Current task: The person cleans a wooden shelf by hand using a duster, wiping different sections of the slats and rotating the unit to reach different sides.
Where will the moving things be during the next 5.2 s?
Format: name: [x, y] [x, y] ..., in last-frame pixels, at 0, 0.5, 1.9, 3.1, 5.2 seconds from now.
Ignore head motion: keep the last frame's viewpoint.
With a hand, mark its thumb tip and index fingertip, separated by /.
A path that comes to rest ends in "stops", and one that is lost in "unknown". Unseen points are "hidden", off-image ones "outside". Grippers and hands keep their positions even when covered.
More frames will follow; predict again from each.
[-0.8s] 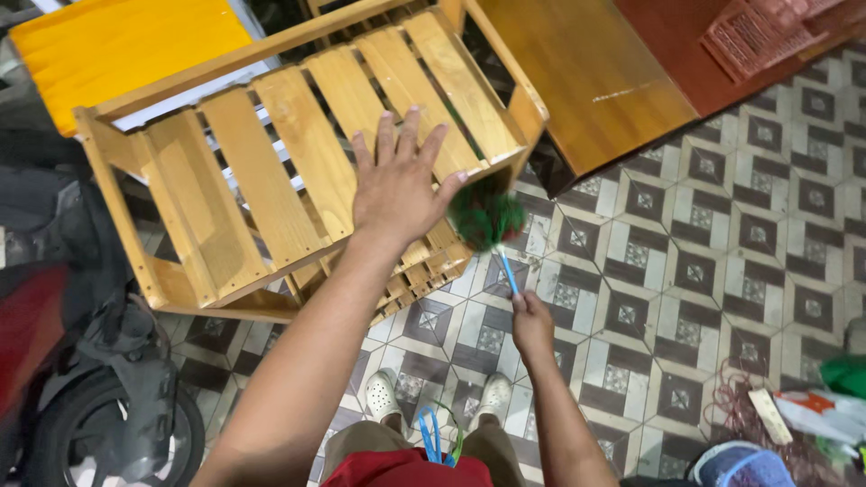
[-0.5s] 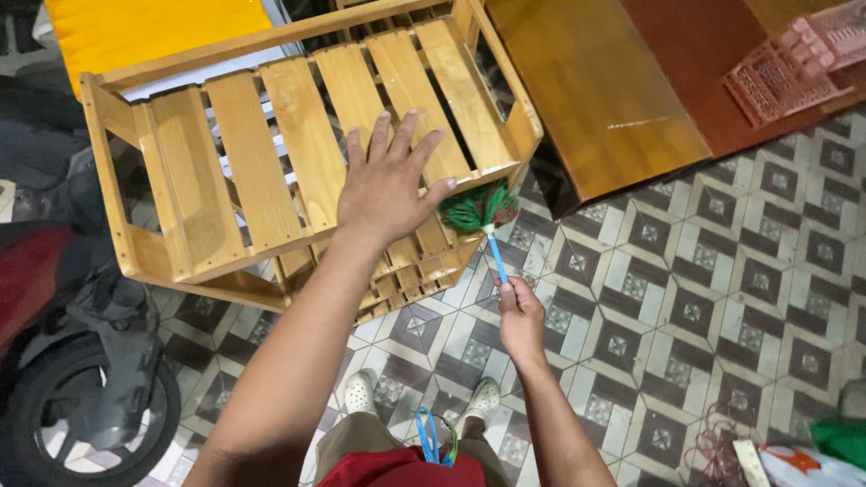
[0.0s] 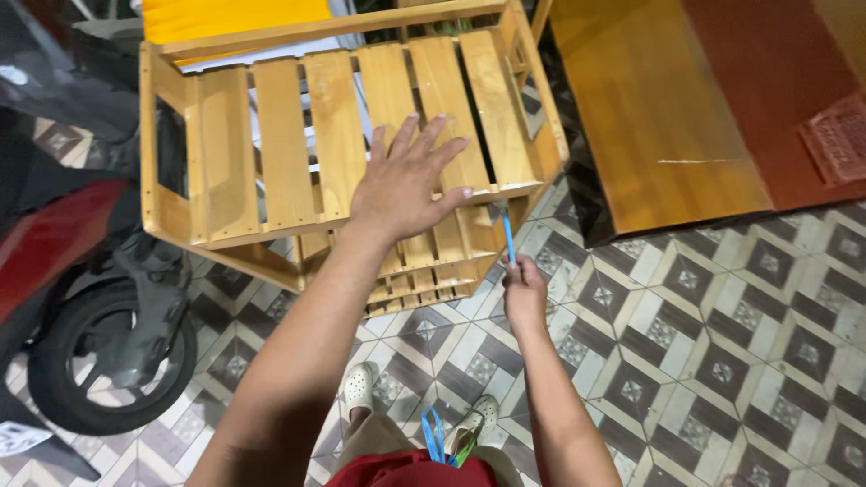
wooden slatted shelf unit: [349, 156] [356, 156] [416, 128] [313, 158] [288, 186]
green duster with blue handle: [506, 223] [480, 228] [437, 220] [392, 219] [354, 173]
left hand: [466, 194]/[460, 140] [471, 197]/[461, 141] [210, 193]/[270, 171] [234, 271]/[275, 254] [90, 47]/[176, 38]
right hand: [508, 267]/[501, 264] [490, 257]/[484, 259] [475, 160]/[454, 171] [398, 278]/[400, 258] [390, 266]/[392, 235]

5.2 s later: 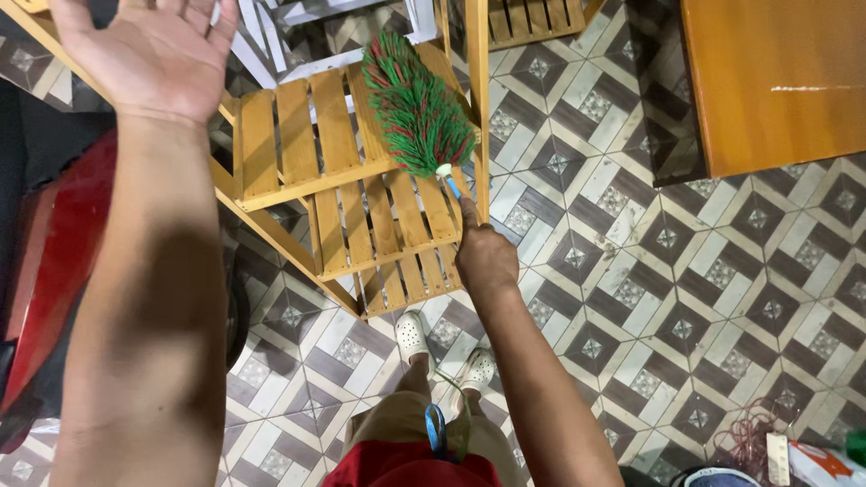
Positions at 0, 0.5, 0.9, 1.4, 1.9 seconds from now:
wooden slatted shelf unit: [355, 169] [368, 152] [378, 138] [391, 122] [391, 122]
green duster with blue handle: [419, 119] [419, 108] [421, 106] [387, 121] [454, 73]
right hand: [472, 239]/[470, 198] [469, 235]/[465, 193] [472, 232]/[468, 188] [474, 214]/[464, 176] [501, 166]/[500, 133]

